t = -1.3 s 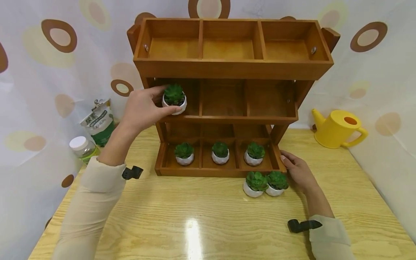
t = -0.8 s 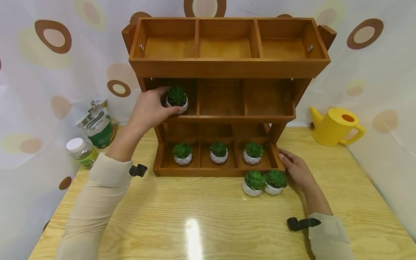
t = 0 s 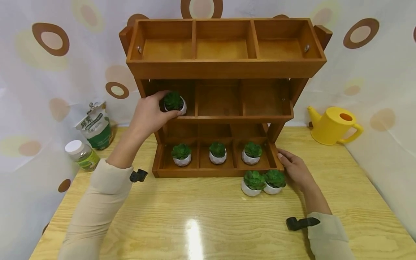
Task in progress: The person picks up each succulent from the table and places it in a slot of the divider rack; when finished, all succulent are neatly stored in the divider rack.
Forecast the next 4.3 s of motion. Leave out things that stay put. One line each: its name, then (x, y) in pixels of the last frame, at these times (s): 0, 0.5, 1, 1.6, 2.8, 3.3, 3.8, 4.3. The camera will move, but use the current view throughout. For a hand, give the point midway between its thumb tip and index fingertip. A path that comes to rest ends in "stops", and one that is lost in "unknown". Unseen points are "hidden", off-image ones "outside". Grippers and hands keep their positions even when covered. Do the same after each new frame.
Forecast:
left hand: (183, 105) (173, 102) (194, 138) (225, 168) (244, 177) (248, 177) (251, 178) (255, 179)

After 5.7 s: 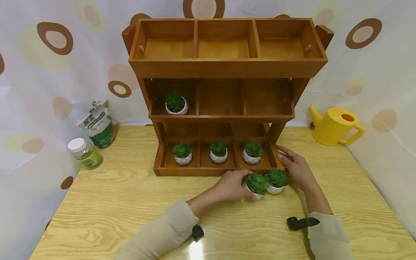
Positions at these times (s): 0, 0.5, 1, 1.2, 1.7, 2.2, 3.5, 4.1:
leafy succulent in white pot: (256, 186) (252, 178) (245, 163) (244, 158) (242, 144) (237, 115) (226, 99) (224, 101)
left hand: (258, 183) (254, 174) (246, 161) (245, 158) (243, 143) (240, 116) (230, 100) (227, 102)

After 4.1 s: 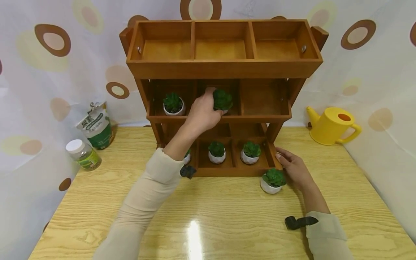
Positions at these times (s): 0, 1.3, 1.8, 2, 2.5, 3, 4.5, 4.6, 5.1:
leafy succulent in white pot: (273, 181) (273, 181) (273, 181) (273, 181) (274, 181) (277, 183) (272, 177) (271, 174) (265, 160)
left hand: (225, 102) (259, 171) (264, 180) (266, 178) (271, 178) (275, 179) (274, 174) (273, 171) (267, 157)

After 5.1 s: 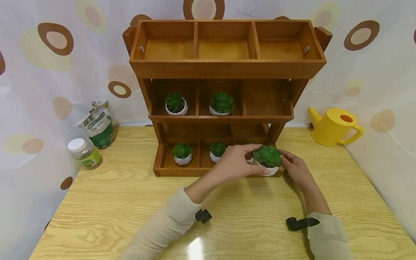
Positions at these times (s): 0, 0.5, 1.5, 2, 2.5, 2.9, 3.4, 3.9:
leafy succulent in white pot: (267, 160) (263, 135) (264, 99) (276, 95) (274, 97) (274, 99) stops
left hand: (269, 157) (264, 134) (266, 99) (279, 93) (276, 95) (275, 98) (273, 101) (273, 104)

